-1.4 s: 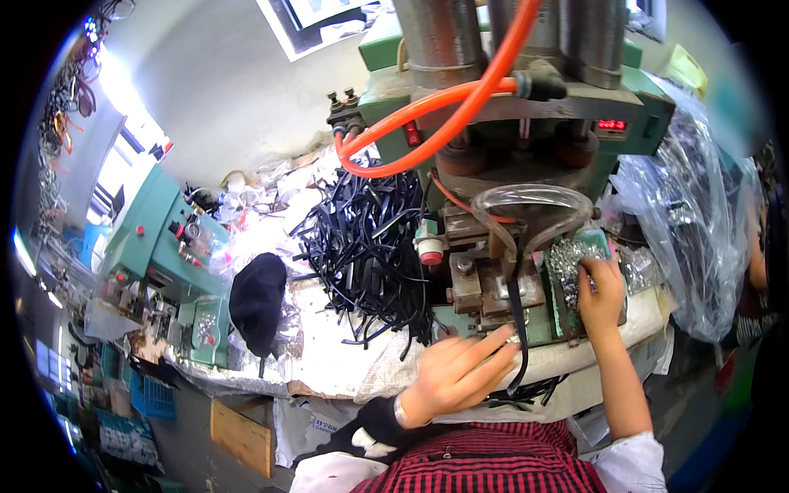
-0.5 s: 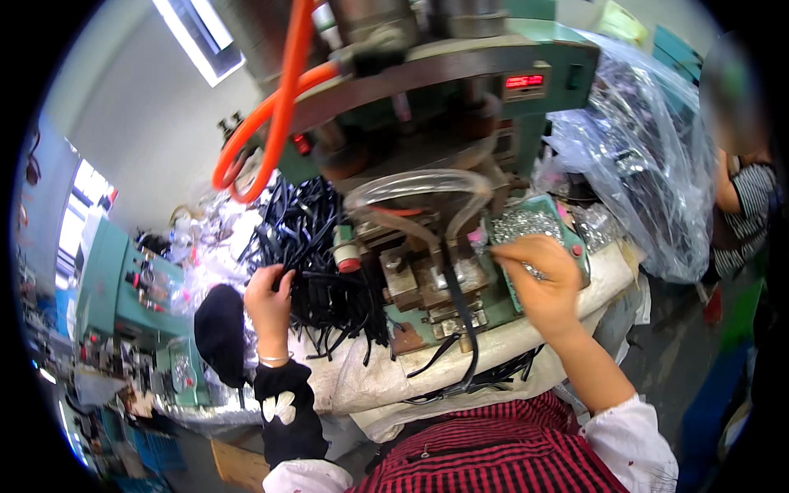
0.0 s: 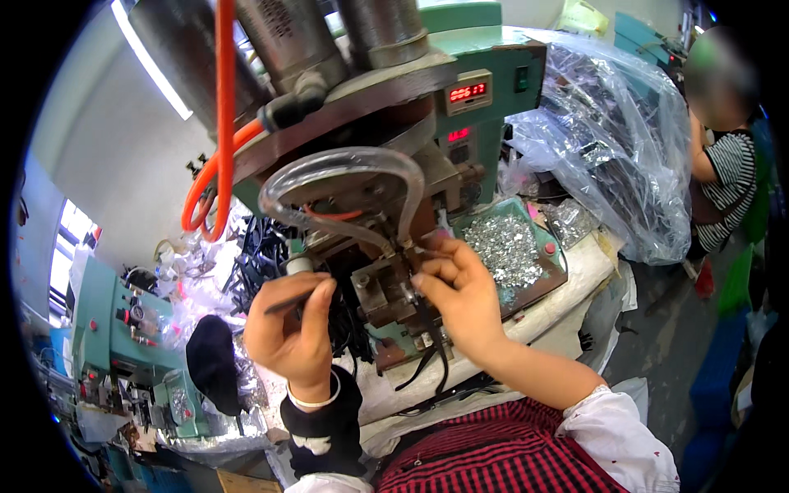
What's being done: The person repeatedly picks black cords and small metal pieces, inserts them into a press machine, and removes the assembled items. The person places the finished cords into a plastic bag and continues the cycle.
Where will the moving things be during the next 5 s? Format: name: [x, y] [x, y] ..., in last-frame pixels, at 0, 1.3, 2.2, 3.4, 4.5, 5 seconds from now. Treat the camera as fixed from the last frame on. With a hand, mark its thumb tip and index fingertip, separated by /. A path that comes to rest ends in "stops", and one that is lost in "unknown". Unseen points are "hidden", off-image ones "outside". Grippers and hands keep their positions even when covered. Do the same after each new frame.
black plastic strip: [300, 298] [437, 334] [437, 334] hidden hidden hidden
black plastic strip: hidden hidden [288, 275] [438, 334] [439, 342] hidden
black plastic strip: hidden hidden hidden hidden [263, 346] [277, 302]
left hand: [331, 290]/[314, 290] outside/[450, 492] [282, 294]/[282, 280] [447, 333]/[449, 328] [263, 355]/[255, 339] [309, 286]/[304, 279]
right hand: [417, 284]/[424, 245] [502, 246]/[505, 243] [447, 263]/[445, 248] [488, 259]/[498, 247] [446, 267]/[447, 237] [413, 280]/[421, 235]

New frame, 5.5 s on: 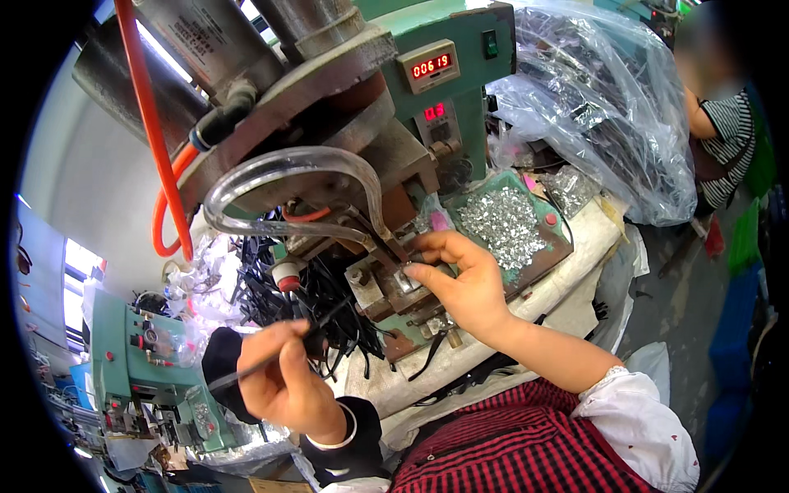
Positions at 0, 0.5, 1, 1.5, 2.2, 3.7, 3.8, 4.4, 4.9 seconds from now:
black plastic strip: [281, 351] [292, 318] [439, 321] [444, 325] [444, 325] hidden hidden hidden hidden
black plastic strip: hidden hidden hidden hidden [255, 323] [439, 324] [439, 319] [446, 324] [446, 324]
black plastic strip: hidden hidden hidden hidden hidden hidden hidden [284, 297] [267, 302]
left hand: [289, 338]/[281, 333] [313, 300]/[300, 297] [441, 314]/[446, 313] [309, 371]/[308, 365] [264, 313]/[257, 300] [452, 323]/[450, 315] [439, 349]/[434, 335] [295, 289]/[286, 296] [279, 302]/[274, 290]
right hand: [412, 271]/[414, 242] [423, 292]/[420, 237] [508, 226]/[512, 218] [543, 219]/[541, 209] [508, 260]/[499, 237] [467, 228]/[465, 216] [477, 229]/[475, 213] [499, 232]/[498, 225] [427, 256]/[431, 231]

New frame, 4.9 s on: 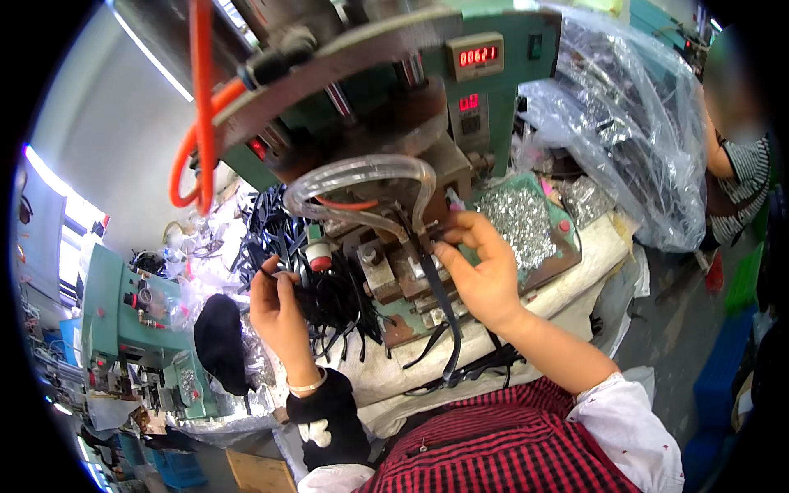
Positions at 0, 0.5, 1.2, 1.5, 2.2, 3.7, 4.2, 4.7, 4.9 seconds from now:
black plastic strip: [270, 274] [404, 325] [447, 313] [448, 314] [448, 314] hidden hidden hidden hidden
black plastic strip: hidden hidden hidden hidden [302, 287] [374, 314] [449, 313] stops
left hand: [282, 275]/[278, 262] [416, 316]/[413, 310] [446, 327]/[450, 312] [276, 276]/[272, 275] [305, 280]/[301, 265] [366, 317]/[359, 317] [455, 309]/[456, 307] [333, 331]/[324, 322] [306, 269]/[297, 256]
right hand: [439, 246]/[446, 221] [482, 247]/[482, 225] [514, 223]/[511, 213] [512, 217]/[511, 208] [446, 246]/[443, 223] [433, 249]/[419, 233] [522, 226]/[526, 220] [516, 224]/[521, 219] [516, 217]/[518, 213]

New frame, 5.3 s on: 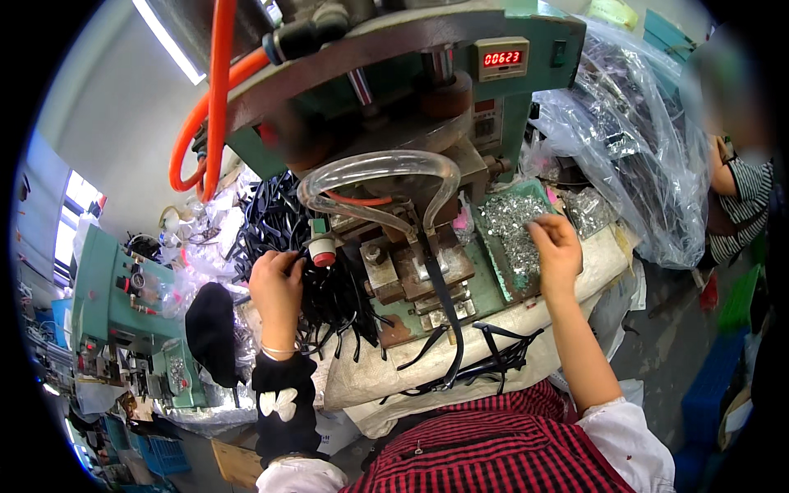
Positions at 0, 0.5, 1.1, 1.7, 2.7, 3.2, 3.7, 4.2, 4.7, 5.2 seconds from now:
black plastic strip: [293, 261] [281, 290] [386, 345] [455, 311] [453, 320] hidden hidden hidden hidden hidden
black plastic strip: hidden hidden hidden hidden [283, 273] [284, 285] [323, 314] [297, 267] [457, 318] [453, 317]
left hand: [296, 263]/[291, 256] [278, 281]/[290, 273] [406, 314]/[404, 311] [453, 318]/[460, 306] [293, 276]/[287, 265] [311, 266]/[302, 255] [297, 322]/[291, 315] [319, 252]/[307, 247] [455, 318]/[462, 313] [445, 320]/[457, 310]
right hand: [532, 226]/[536, 222] [439, 246]/[446, 213] [507, 254]/[512, 226] [508, 239]/[509, 229] [466, 253]/[465, 239] [430, 256]/[437, 214] [432, 256]/[437, 235] [427, 258]/[435, 216] [529, 248]/[535, 232] [494, 233]/[491, 221]

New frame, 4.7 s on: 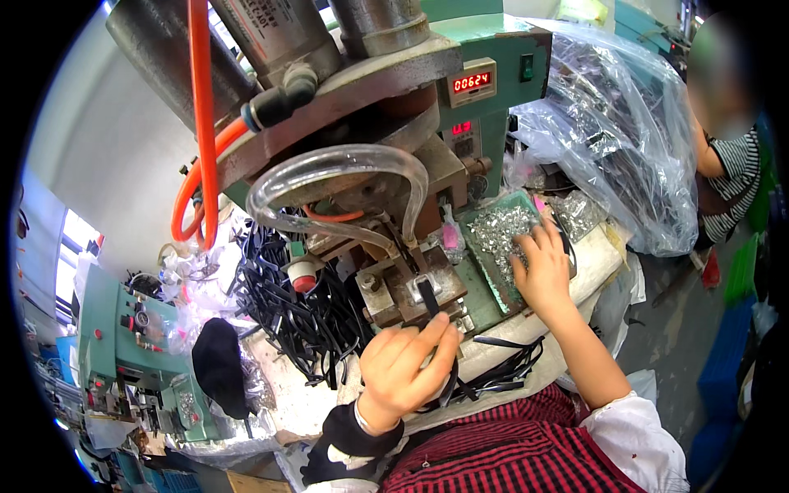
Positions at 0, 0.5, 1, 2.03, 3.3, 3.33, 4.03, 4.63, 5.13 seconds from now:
black plastic strip: [445, 338] [444, 337] [431, 350] [431, 350] hidden hidden hidden hidden hidden
black plastic strip: hidden hidden [290, 352] [280, 306] [444, 330] [444, 330] [444, 330] hidden hidden
black plastic strip: hidden hidden hidden hidden hidden hidden [278, 340] [337, 350] [354, 349]
left hand: [449, 336]/[455, 330] [441, 339]/[450, 328] [297, 341]/[293, 340] [294, 302]/[306, 288] [252, 378]/[246, 372] [253, 370]/[248, 365] [287, 329]/[286, 324] [351, 327]/[343, 320] [362, 347]/[355, 333]
right hand: [517, 257]/[521, 242] [481, 248]/[478, 237] [493, 234]/[495, 232] [420, 283]/[421, 240] [520, 240]/[519, 232] [515, 240]/[514, 231] [468, 268]/[465, 244] [422, 306]/[427, 248] [414, 357]/[433, 271]

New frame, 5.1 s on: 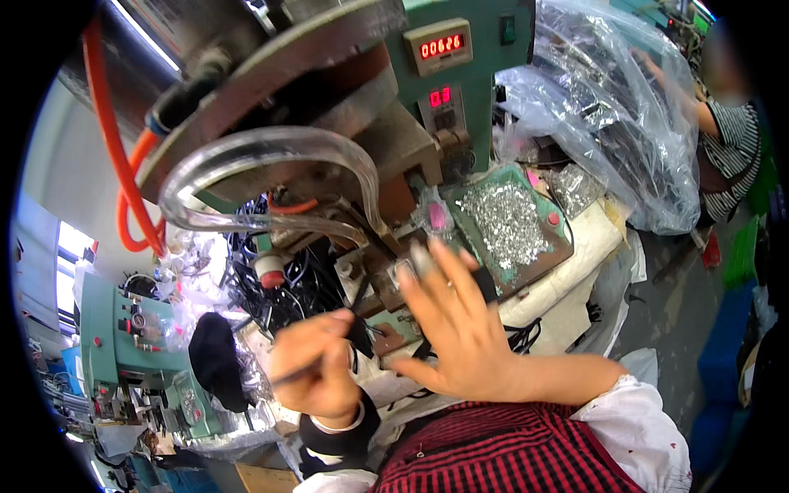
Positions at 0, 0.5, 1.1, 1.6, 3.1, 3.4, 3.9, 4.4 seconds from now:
black plastic strip: [333, 345] [435, 322] [443, 325] [443, 325] hidden hidden hidden hidden
black plastic strip: hidden hidden hidden [323, 356] [438, 318] [442, 317] [439, 323] [439, 323]
left hand: [343, 341]/[336, 325] [445, 323]/[449, 322] [315, 386]/[308, 381] [326, 360]/[321, 358] [447, 313]/[443, 313] [428, 348]/[426, 339] [284, 304]/[287, 290] [284, 307]/[278, 295]
right hand: [403, 348]/[421, 255] [510, 230]/[519, 222] [509, 213]/[507, 207] [534, 230]/[533, 220] [506, 224]/[516, 216] [508, 225]/[513, 219] [507, 226]/[509, 215] [458, 252]/[458, 235]

